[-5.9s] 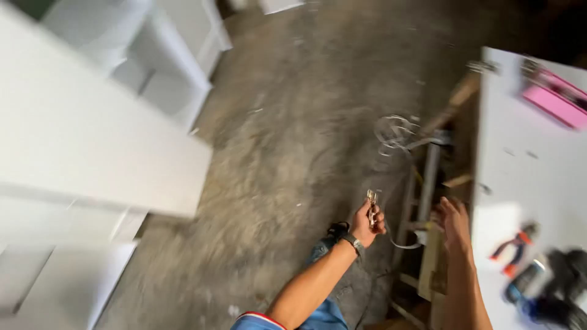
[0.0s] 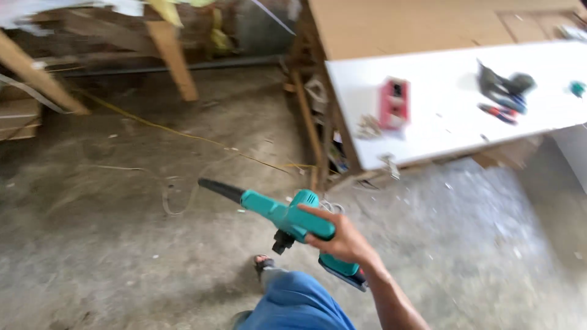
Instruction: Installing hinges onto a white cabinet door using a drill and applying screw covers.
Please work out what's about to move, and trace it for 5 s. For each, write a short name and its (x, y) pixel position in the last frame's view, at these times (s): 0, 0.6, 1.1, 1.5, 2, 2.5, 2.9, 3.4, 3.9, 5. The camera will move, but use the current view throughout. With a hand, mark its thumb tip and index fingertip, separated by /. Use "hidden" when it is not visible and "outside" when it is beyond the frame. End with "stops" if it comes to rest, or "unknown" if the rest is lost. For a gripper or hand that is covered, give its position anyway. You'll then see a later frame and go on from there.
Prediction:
teal cordless blower: (293, 220) (541, 176) (541, 124) (564, 86) (572, 40) outside outside outside outside outside
black cordless drill: (503, 84) (503, 84) (503, 84) (503, 84) (503, 84) (503, 84) (503, 84) (503, 84) (503, 84) (517, 12)
metal cabinet hinge: hidden hidden (330, 290) (399, 162) (416, 107) (406, 95) (395, 105) (393, 103) (399, 105) (410, 105)
right hand: (306, 241)/(299, 208) (543, 179)/(546, 162) (529, 117)/(524, 106) (552, 89)/(541, 77) (556, 69)/(537, 58) outside outside outside outside (467, 55)/(438, 45)

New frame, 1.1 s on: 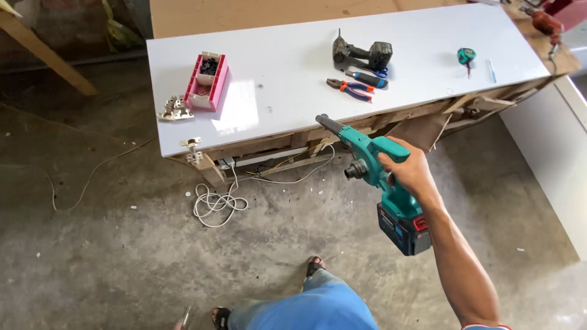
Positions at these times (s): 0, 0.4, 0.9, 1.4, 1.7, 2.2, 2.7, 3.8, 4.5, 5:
teal cordless blower: (381, 172) (416, 127) (429, 68) outside outside outside outside outside stops
black cordless drill: (360, 55) (360, 55) (360, 55) (360, 55) (360, 55) (360, 55) (360, 55) (347, 60) (336, 87) (358, 89)
metal cabinet hinge: (186, 317) (266, 188) (298, 122) (298, 105) (291, 113) (291, 111) (296, 114) (301, 117) stops
left hand: (192, 295)/(201, 291) (259, 190)/(262, 194) (289, 134)/(292, 138) (292, 124)/(296, 128) (289, 131)/(290, 136) (287, 126)/(289, 140) (293, 129)/(300, 139) (294, 125)/(302, 135) (293, 125)/(300, 135) (283, 170)/(283, 164)
right hand: (381, 158)/(385, 142) (413, 126)/(412, 108) (423, 100)/(414, 81) outside outside outside outside (360, 64)/(327, 48) (344, 89)/(329, 90) (372, 91)/(353, 87)

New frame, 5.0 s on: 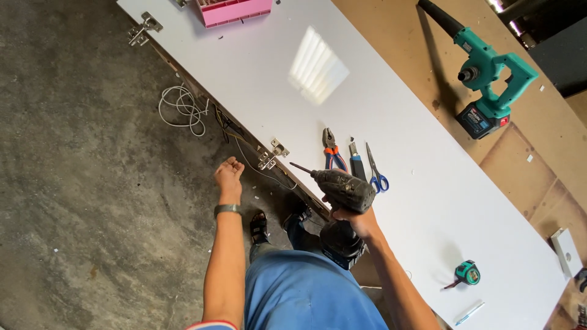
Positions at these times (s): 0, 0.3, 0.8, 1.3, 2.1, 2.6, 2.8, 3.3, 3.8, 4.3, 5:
black cordless drill: (345, 204) (322, 209) (323, 208) (338, 196) (326, 160) (323, 158) (322, 158) (322, 157) (321, 159) (317, 155) (320, 160)
small metal screw: hidden hidden (277, 169) (297, 156) (287, 150) (288, 151) (287, 152) hidden hidden hidden hidden
left hand: (227, 161)/(234, 159) (252, 157)/(254, 156) (268, 157)/(271, 161) (261, 140)/(256, 147) (280, 148)/(269, 156) (281, 149)/(269, 154) (281, 150)/(268, 156) (281, 150)/(268, 156) stops
right hand: (334, 215)/(330, 191) (315, 223)/(315, 175) (313, 220)/(317, 179) (328, 204)/(330, 171) (312, 167)/(315, 164) (311, 166)/(311, 160) (311, 166)/(312, 158) (311, 164)/(310, 154) stops

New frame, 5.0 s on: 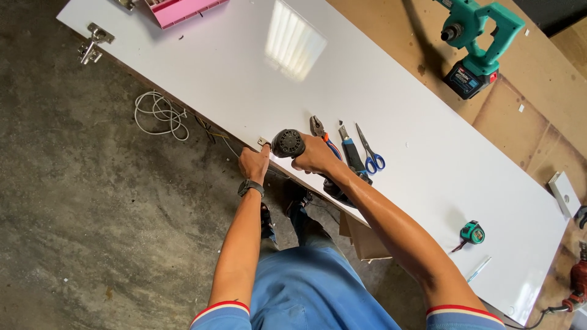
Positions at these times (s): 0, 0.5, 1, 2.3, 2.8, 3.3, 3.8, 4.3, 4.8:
black cordless drill: (303, 154) (301, 151) (303, 151) (307, 150) (311, 153) (335, 168) (307, 160) (297, 153) (321, 174)
metal cabinet hinge: (263, 144) (263, 142) (266, 142) (274, 143) (252, 147) stops
left hand: (267, 146)/(256, 156) (266, 144)/(255, 154) (267, 144)/(257, 153) (265, 142)/(257, 149) (232, 122)/(223, 127) (169, 33)/(181, 29) (182, 41)/(181, 38) (197, 48)/(204, 47) (179, 63)/(186, 77)
right hand: (296, 163)/(290, 146) (296, 160)/(287, 139) (301, 161)/(288, 136) (312, 163)/(285, 138) (316, 168)/(286, 133) (320, 187)/(334, 149) (293, 177)/(306, 135) (274, 161)/(294, 115) (307, 190)/(314, 140)

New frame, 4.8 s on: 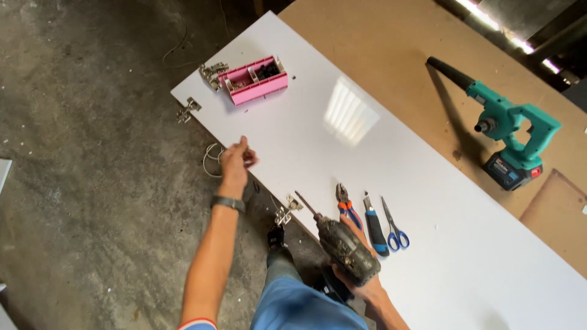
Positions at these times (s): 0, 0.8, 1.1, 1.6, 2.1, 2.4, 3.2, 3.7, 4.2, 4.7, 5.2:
black cordless drill: (347, 253) (329, 217) (323, 212) (325, 203) (358, 271) (355, 276) (312, 226) (302, 223) (294, 213) stops
small metal screw: hidden hidden hidden hidden (290, 209) (288, 220) (278, 212) (271, 213) hidden hidden hidden
left hand: (245, 137)/(248, 147) (241, 109)/(236, 107) (234, 106)/(237, 107) (261, 120)/(266, 124) (282, 201)/(289, 208) (281, 212)/(289, 217) (289, 212)/(285, 223) (285, 212)/(280, 224) (281, 208)/(277, 222) stops
right hand: (331, 266)/(344, 220) (314, 228)/(336, 203) (308, 226)/(330, 197) (308, 218)/(328, 181) (340, 283)/(337, 253) (340, 287)/(340, 265) (307, 232)/(303, 214) (297, 228)/(296, 219) (291, 222)/(285, 202) (292, 219)/(280, 193) (292, 219)/(280, 193)

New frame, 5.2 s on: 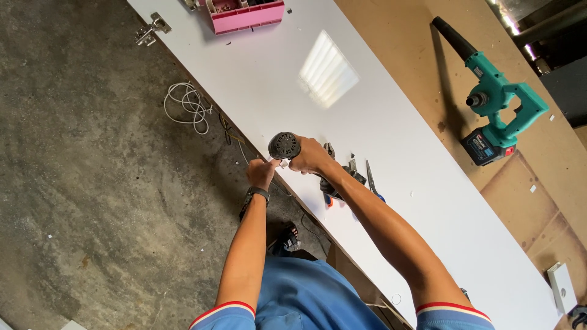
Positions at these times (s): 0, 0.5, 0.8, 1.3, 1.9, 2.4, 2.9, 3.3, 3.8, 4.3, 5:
black cordless drill: (298, 156) (298, 156) (297, 154) (307, 142) (337, 135) (343, 118) stops
metal cabinet hinge: (280, 163) (280, 164) (280, 163) (278, 161) (285, 174) stops
orange and blue pliers: (329, 172) (329, 172) (329, 172) (329, 172) (329, 172) (329, 172) (329, 172) (324, 187) (302, 188) (302, 179) (324, 169)
small black screw cover: hidden hidden hidden hidden hidden hidden (300, 149) (292, 174) (280, 178) (266, 182) (288, 157)
left hand: (278, 157)/(270, 173) (279, 158)/(270, 173) (278, 159)/(271, 172) (280, 162)/(269, 171) (272, 43)/(265, 45) (267, 22)/(264, 21) (296, 149)/(299, 147) (291, 173)/(292, 177) (274, 200)/(281, 198) (258, 183)/(258, 178) (285, 160)/(286, 160)
right hand: (295, 167)/(284, 141) (297, 167)/(284, 140) (295, 168)/(282, 138) (302, 157)/(293, 126) (325, 138)/(319, 109) (342, 175)/(357, 162) (338, 200)/(351, 194) (320, 204)/(328, 197) (302, 216)/(299, 204) (300, 217)/(293, 199) (318, 208)/(319, 173)

